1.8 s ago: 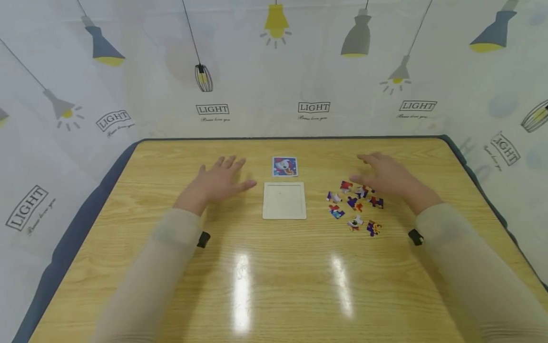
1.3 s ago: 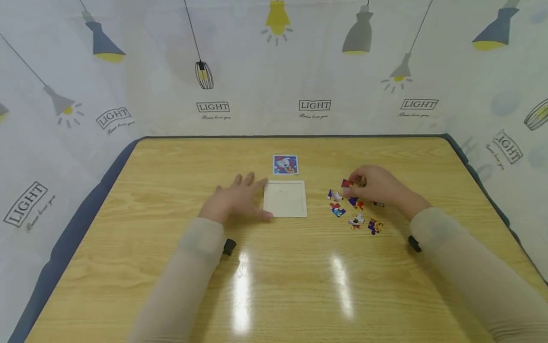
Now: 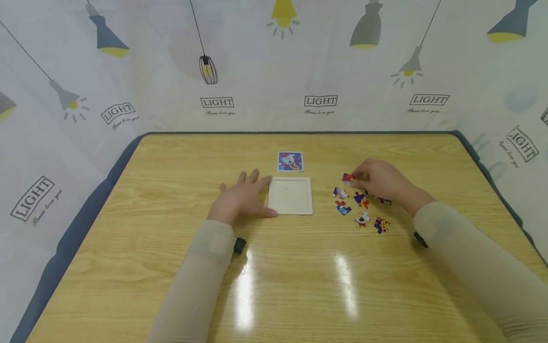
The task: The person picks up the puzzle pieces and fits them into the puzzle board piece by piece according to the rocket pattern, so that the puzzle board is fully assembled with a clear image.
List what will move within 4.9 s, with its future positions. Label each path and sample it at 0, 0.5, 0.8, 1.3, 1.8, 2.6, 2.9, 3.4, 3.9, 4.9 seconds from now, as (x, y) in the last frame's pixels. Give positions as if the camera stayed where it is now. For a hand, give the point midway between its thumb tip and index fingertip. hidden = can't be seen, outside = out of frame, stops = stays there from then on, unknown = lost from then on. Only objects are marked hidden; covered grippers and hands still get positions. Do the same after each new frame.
red and white corner puzzle piece: (348, 178) (346, 179) (339, 176) (299, 176) (279, 186) stops
white, red and purple edge puzzle piece: (369, 188) (369, 188) (369, 188) (369, 188) (369, 188) (369, 188) (369, 188) (369, 188) (369, 188) (360, 177)
right hand: (347, 181) (347, 181) (340, 178) (302, 179) (283, 186) (293, 171) (331, 151) (367, 161) (368, 182) (357, 179)

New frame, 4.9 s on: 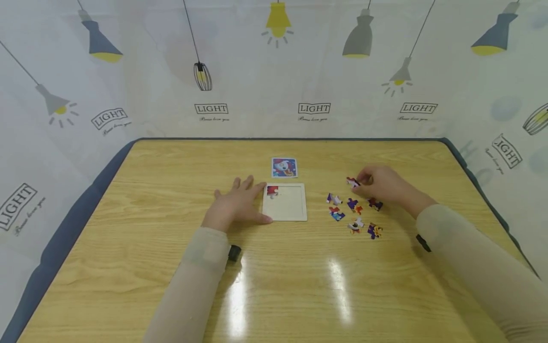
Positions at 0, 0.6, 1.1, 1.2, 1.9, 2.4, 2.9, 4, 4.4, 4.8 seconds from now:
white, red and purple edge puzzle piece: (354, 183) (351, 184) (329, 173) (319, 171) (293, 174) (285, 185) (283, 189) stops
right hand: (351, 185) (348, 184) (328, 176) (320, 174) (294, 176) (286, 187) (285, 190) (285, 190) (297, 178) (326, 169)

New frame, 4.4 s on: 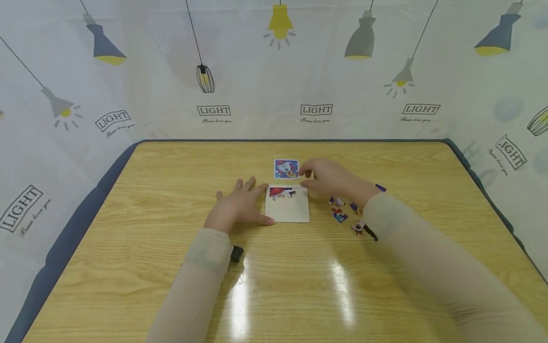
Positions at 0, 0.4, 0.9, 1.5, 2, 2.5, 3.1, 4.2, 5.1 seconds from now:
right hand: (299, 180) (328, 170) (357, 168) (372, 178) (375, 185) (376, 187) stops

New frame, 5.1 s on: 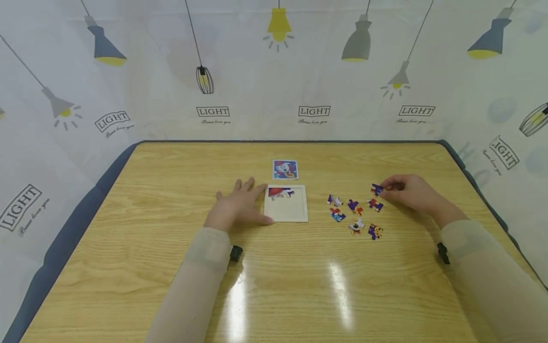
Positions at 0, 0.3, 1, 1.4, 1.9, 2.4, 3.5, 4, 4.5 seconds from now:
dark blue corner puzzle piece: (377, 190) (379, 187) (342, 202) (302, 196) (295, 192) stops
right hand: (375, 189) (376, 188) (342, 202) (305, 196) (297, 192) (299, 192) (295, 194) stops

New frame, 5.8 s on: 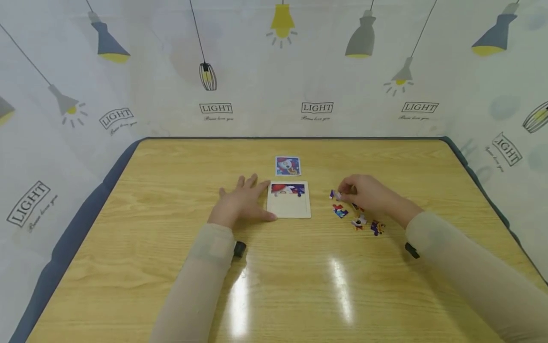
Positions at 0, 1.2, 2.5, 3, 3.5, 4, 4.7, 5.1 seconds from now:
white and purple edge puzzle piece: (336, 194) (335, 191) (278, 192) (278, 196) stops
right hand: (335, 195) (334, 190) (282, 193) (280, 197) (280, 197) (279, 197) (286, 188) (309, 178)

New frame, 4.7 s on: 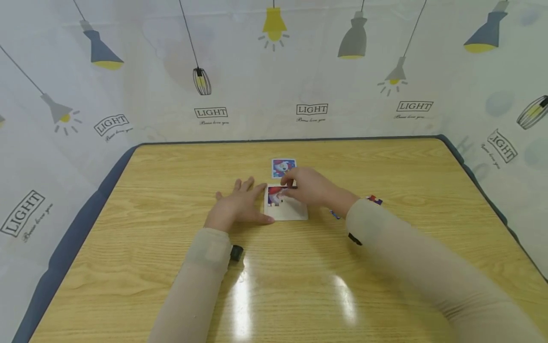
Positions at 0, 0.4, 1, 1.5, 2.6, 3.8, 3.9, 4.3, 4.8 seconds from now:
white puzzle piece with rocket window: (357, 223) (357, 223) (357, 223) (357, 223) (352, 220) (309, 208) (304, 209) (291, 203) (285, 197)
right hand: (282, 190) (305, 180) (342, 195) (350, 220) (347, 221) (307, 210) (303, 209) (291, 204) (284, 199)

